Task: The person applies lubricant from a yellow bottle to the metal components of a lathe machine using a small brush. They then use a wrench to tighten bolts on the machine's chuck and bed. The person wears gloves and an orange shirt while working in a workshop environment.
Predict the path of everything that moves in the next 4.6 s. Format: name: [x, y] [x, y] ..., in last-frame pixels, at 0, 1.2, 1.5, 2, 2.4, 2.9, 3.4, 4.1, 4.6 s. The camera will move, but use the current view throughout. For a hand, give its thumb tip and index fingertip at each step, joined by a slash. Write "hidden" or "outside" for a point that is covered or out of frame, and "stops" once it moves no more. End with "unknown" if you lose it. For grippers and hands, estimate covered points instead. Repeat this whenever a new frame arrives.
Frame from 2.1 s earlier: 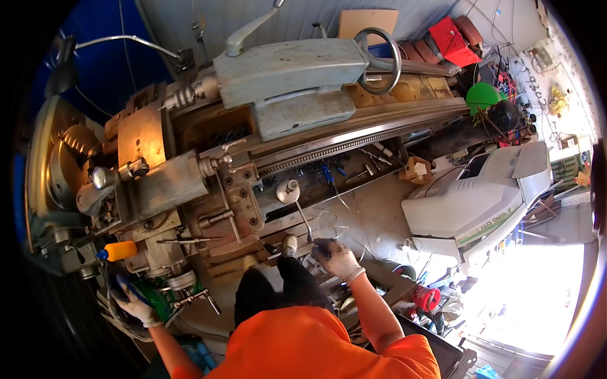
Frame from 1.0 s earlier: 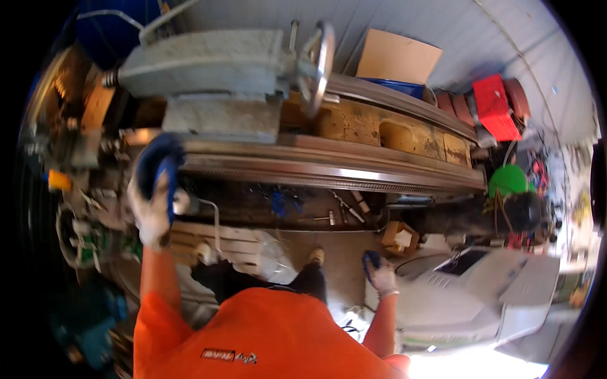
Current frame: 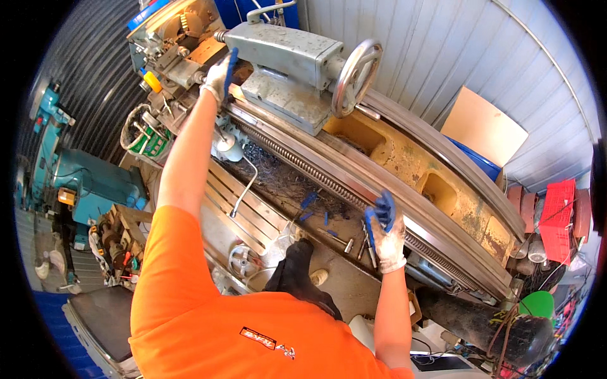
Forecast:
grey lathe tailstock with handwheel: [285, 68] [292, 76] [302, 80] [306, 83] [334, 73] [373, 92] [388, 129] [465, 154] [515, 186]
left hand: [231, 50]/[237, 54] [219, 37]/[220, 43] [215, 41]/[216, 48] [226, 34]/[226, 44] [249, 36]/[253, 41] [283, 43]/[296, 44] [255, 58]/[264, 58] [315, 69]/[325, 72] [409, 102]/[420, 111]
right hand: [367, 213]/[384, 194] [356, 132]/[378, 117] [366, 152]/[387, 140] [374, 151]/[391, 141] [441, 154]/[458, 150] [498, 224]/[506, 220] [464, 209]/[477, 215] [514, 243]/[520, 245] [536, 275]/[539, 278]

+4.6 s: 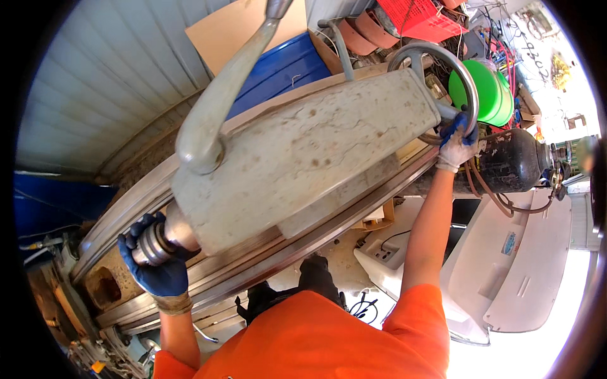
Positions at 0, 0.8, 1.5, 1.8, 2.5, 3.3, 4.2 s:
grey lathe tailstock with handwheel: [308, 156] [370, 109] [386, 83] stops
lathe feed control lever: hidden hidden [153, 345] [153, 345] [153, 345] [166, 334] [181, 324]
left hand: [123, 240]/[133, 236] [191, 175]/[218, 156] [302, 346]/[307, 343] [307, 353]/[309, 350] [248, 376]/[253, 373] outside outside
right hand: [460, 120]/[465, 115] [475, 89]/[476, 84] [373, 133]/[368, 106] [213, 331]/[197, 319] [145, 331]/[131, 320] [163, 325]/[157, 318] [183, 323]/[177, 314]

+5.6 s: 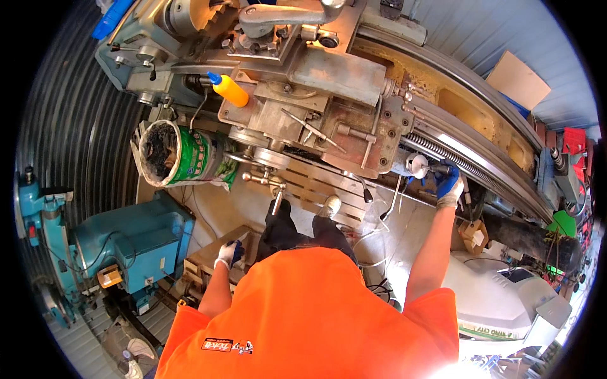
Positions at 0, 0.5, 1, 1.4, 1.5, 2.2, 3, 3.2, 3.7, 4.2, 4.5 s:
lathe feed control lever: [434, 169] [438, 171] [440, 171] [443, 175] [445, 174] [449, 177] [453, 176] [449, 172] stops
left hand: [238, 241]/[241, 245] [238, 238]/[242, 240] [230, 228]/[232, 230] [223, 225]/[227, 229] [223, 223]/[227, 227] [215, 229]/[218, 231] [204, 208]/[207, 212] [199, 199]/[203, 198] [208, 148]/[210, 154] [215, 125]/[213, 132] [193, 133]/[192, 135]
right hand: [452, 167]/[447, 161] [453, 165]/[449, 160] [457, 168]/[452, 163] [460, 170]/[454, 164] [461, 171]/[456, 165] [461, 177]/[461, 169] [458, 181]/[465, 170] [472, 172]/[468, 169] [392, 240]/[396, 233] [337, 315]/[331, 318] [334, 340]/[339, 343]

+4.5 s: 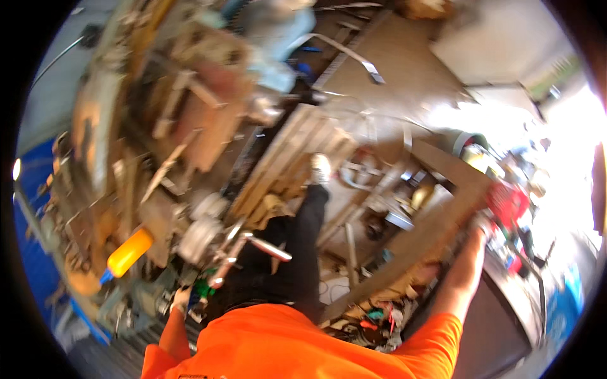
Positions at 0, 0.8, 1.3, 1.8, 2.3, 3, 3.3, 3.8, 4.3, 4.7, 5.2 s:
yellow lubricant bottle: [130, 252] [130, 252] [130, 252] [144, 254] [169, 303] [162, 313] [160, 310] [155, 311] [140, 290] [139, 252] [136, 254]
blue nozzle cap: [106, 277] [106, 277] [106, 277] [122, 281] [139, 331] [133, 346] [128, 350] [124, 353] [115, 357] [108, 354] [108, 350]
left hand: [197, 285]/[201, 286] [225, 297]/[227, 292] [177, 274]/[163, 262] [163, 257]/[135, 238] [185, 308]/[165, 284] [176, 317]/[157, 294] [174, 314]/[155, 292] [171, 318]/[153, 296] [157, 301]/[138, 274] [153, 258]/[136, 236] [150, 261]/[133, 235]
right hand: [483, 211]/[489, 206] [467, 193]/[475, 192] [185, 218]/[173, 214] [153, 248]/[160, 237] [165, 307]/[169, 302] [147, 328]/[156, 321] [147, 333]/[146, 321] [150, 336]/[134, 326] [139, 342]/[123, 323] [128, 351]/[113, 322] [132, 338]/[115, 318]

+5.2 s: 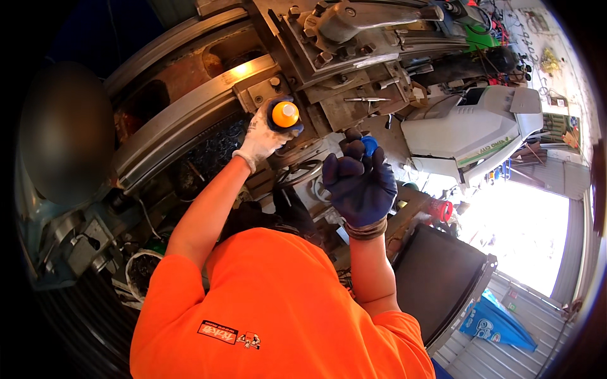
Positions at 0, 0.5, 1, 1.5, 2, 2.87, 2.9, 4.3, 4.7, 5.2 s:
blue nozzle cap: [368, 146] [351, 152] [348, 154] [309, 172] [304, 180] [302, 181] [303, 181] [330, 139] [308, 112] [299, 112]
left hand: [302, 130]/[290, 102] [303, 133]/[291, 100] [287, 158]/[269, 118] [308, 196]/[314, 155] [286, 195]/[294, 165] [284, 199]/[293, 172] [285, 200]/[293, 173] [300, 137]/[288, 96] [304, 121]/[302, 105] [303, 122]/[302, 102]
right hand: [383, 153]/[355, 130] [368, 160]/[349, 137] [361, 165]/[341, 143] [328, 172]/[307, 160] [293, 194]/[311, 168] [294, 197]/[305, 173] [295, 197]/[305, 173] [322, 145]/[326, 134] [308, 118]/[313, 102] [306, 123]/[307, 99]

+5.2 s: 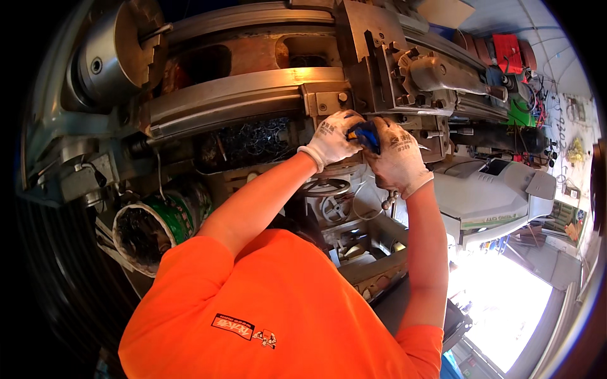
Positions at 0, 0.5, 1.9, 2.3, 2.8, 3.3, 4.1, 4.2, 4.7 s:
yellow lubricant bottle: [352, 135] [351, 135] [352, 134] [338, 132] [320, 134] [319, 146] [318, 163] [316, 165] [308, 165]
blue nozzle cap: [367, 136] [360, 136] [430, 159] [373, 163] [358, 146] [367, 131] stops
small thin brush: hidden hidden hidden hidden hidden [350, 129] [360, 168] [358, 171] [355, 176]
left hand: [356, 144]/[363, 126] [357, 142]/[362, 124] [363, 144]/[362, 131] [340, 152]/[340, 122] [327, 153]/[319, 124] [323, 164]/[320, 135] [306, 176]/[318, 146] [303, 178]/[313, 147] [296, 182]/[304, 148]
right hand: [364, 147]/[372, 126] [368, 147]/[364, 122] [412, 157]/[410, 153] [344, 170]/[359, 156] [331, 152]/[345, 143] [346, 141]/[352, 133] [374, 172]/[364, 165] [373, 176]/[364, 167] [371, 180]/[359, 171]

